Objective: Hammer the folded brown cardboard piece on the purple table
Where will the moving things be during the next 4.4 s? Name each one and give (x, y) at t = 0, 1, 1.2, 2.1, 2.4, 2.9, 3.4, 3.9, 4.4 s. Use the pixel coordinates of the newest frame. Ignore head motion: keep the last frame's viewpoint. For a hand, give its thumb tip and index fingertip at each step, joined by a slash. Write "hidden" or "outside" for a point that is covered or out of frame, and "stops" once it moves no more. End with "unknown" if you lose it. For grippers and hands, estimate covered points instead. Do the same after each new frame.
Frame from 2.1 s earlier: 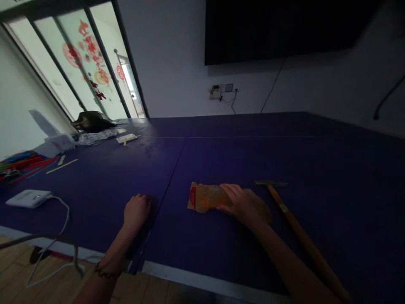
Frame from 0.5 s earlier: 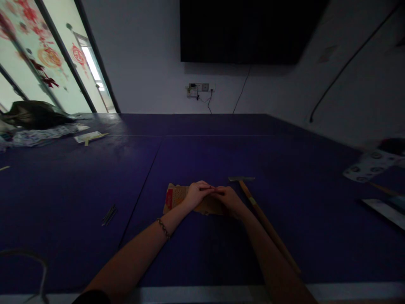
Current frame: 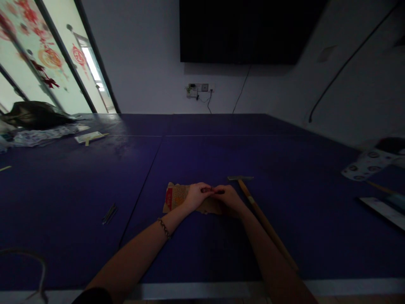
wooden-handled hammer: (258, 211) (258, 211) (259, 212) (246, 218) (243, 217) (239, 223) (229, 223) (225, 225) (223, 224)
right hand: (210, 196)/(210, 197) (258, 209)/(263, 208) (263, 219)/(268, 220) (252, 232)/(254, 248) (256, 235)/(250, 248) (244, 234)/(238, 235) (235, 232)/(227, 233) (231, 234)/(226, 237) (229, 234)/(224, 237)

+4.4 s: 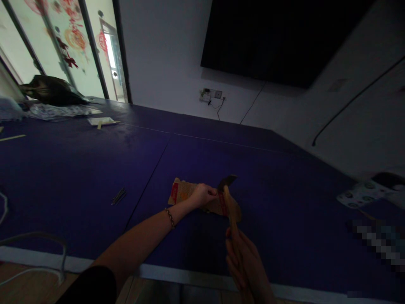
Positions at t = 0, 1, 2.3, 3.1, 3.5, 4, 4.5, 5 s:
wooden-handled hammer: (232, 220) (261, 230) (262, 229) (241, 227) (241, 227) (240, 226) (228, 222) (227, 221)
left hand: (216, 197)/(216, 200) (216, 204)/(215, 200) (123, 202)/(123, 203) (210, 193)/(210, 194) (209, 195)/(209, 196) stops
right hand: (233, 232)/(225, 235) (256, 241)/(254, 231) (256, 246)/(259, 242) (239, 246)/(239, 241) (238, 246)/(238, 243) (238, 242)/(236, 240) (221, 238)/(226, 241) (218, 240)/(222, 244)

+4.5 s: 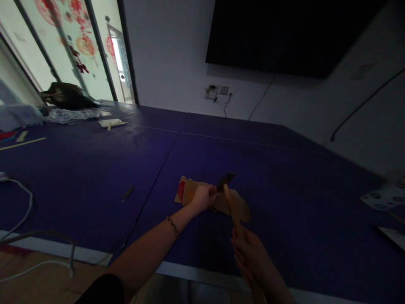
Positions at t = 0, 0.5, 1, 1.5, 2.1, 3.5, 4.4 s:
wooden-handled hammer: (236, 220) (235, 219) (233, 221) (254, 222) (265, 232) stops
left hand: (216, 194)/(217, 196) (215, 195)/(217, 196) (214, 195)/(216, 196) (216, 198)/(216, 195) (198, 186)/(198, 183) unknown
right hand: (229, 236)/(234, 240) (226, 239)/(230, 242) (225, 241)/(229, 243) (245, 238)/(244, 238) (261, 242)/(269, 246) stops

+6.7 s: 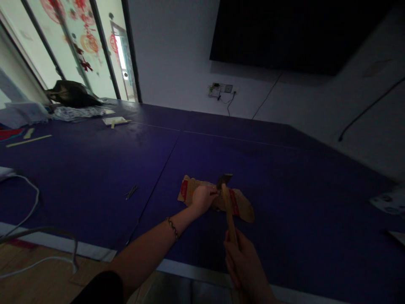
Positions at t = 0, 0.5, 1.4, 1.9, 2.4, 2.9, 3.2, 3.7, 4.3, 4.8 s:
wooden-handled hammer: (233, 221) (233, 223) (274, 238) (271, 234) (270, 233) (270, 235) (268, 234) (265, 232) (264, 231) (262, 231)
left hand: (217, 196)/(217, 195) (217, 195)/(217, 195) (207, 196)/(209, 188) (126, 194)/(127, 194) (134, 190)/(131, 194) (142, 176)/(140, 180) (194, 180)/(196, 185) (123, 194)/(122, 198) (101, 205)/(96, 207) (123, 198)/(119, 205)

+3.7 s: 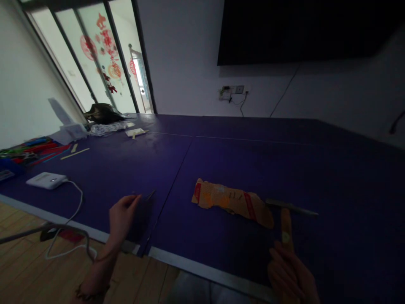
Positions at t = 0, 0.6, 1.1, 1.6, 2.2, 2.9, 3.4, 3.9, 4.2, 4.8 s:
wooden-handled hammer: (287, 239) (286, 238) (284, 237) (285, 237) (285, 236) (285, 237) (283, 236) (254, 226) (238, 220) (236, 221)
thin metal nail: hidden hidden (149, 197) (169, 187) (226, 193) stops
left hand: (144, 196)/(143, 199) (127, 205)/(123, 207) (144, 199)/(141, 206) (171, 189)/(168, 193) (228, 195)/(227, 197) stops
right hand: (278, 252)/(284, 270) (275, 251)/(281, 266) (275, 252)/(286, 276) (275, 249)/(284, 265) (278, 250)/(281, 259) (278, 251)/(283, 263) (276, 251)/(276, 258) unknown

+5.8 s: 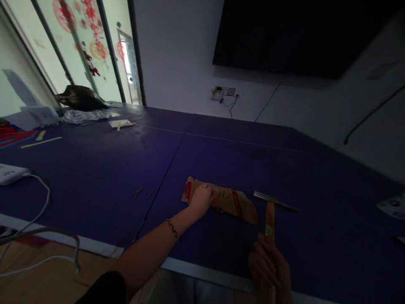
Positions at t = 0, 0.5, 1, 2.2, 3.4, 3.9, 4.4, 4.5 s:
wooden-handled hammer: (270, 232) (266, 231) (265, 231) (255, 228) (219, 217) (245, 222) (266, 231) (265, 231)
thin metal nail: (151, 193) (153, 191) (154, 189) (207, 190) stops
left hand: (214, 197)/(213, 193) (166, 195)/(166, 195) (151, 193)/(153, 194) (206, 192)/(208, 195) (205, 194)/(209, 195) (206, 195)/(207, 195) (167, 188)/(167, 189) (148, 192)/(147, 195)
right hand: (259, 242)/(265, 261) (256, 242)/(262, 261) (256, 242)/(257, 252) (250, 244)/(246, 244) (211, 233)/(213, 237) (232, 240)/(234, 242) (255, 241)/(256, 249) (254, 242)/(256, 250)

